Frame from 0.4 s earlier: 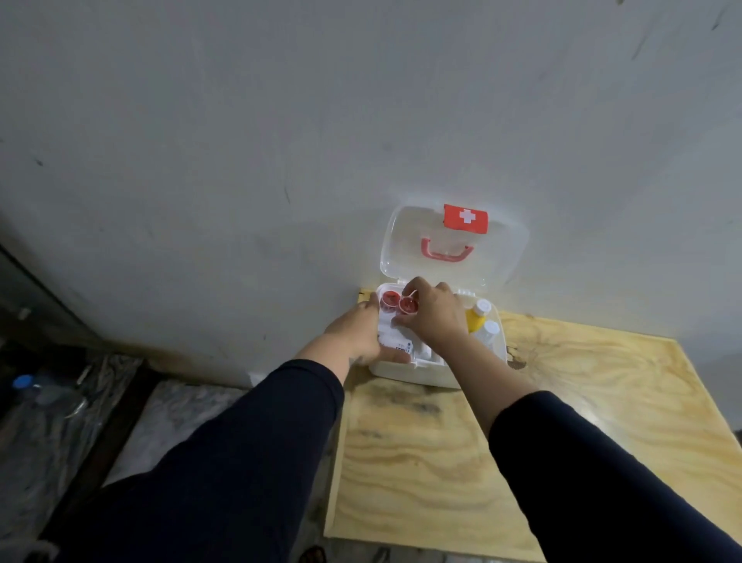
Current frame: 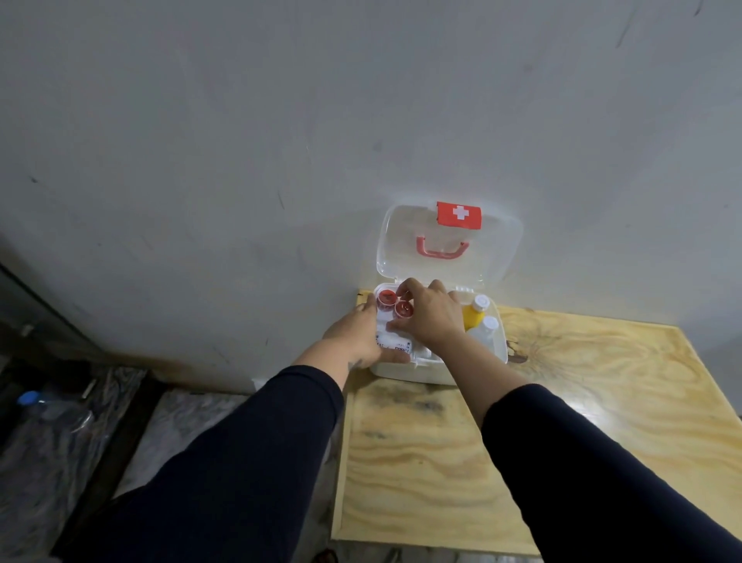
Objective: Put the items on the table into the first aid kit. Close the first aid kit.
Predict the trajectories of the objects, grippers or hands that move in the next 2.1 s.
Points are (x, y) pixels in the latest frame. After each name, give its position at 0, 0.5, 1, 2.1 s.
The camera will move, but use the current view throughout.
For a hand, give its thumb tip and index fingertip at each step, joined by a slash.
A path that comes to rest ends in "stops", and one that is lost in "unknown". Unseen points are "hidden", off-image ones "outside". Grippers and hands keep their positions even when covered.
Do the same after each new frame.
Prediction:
clear first aid kit lid with red handle: (445, 246) (445, 246) (449, 257) (443, 319)
left hand: (393, 352)/(378, 295) (404, 236)/(374, 203) (425, 247)/(395, 208) (440, 343)/(428, 289)
right hand: (387, 322)/(400, 292) (462, 257)/(473, 228) (479, 251)/(480, 223) (450, 350)/(461, 301)

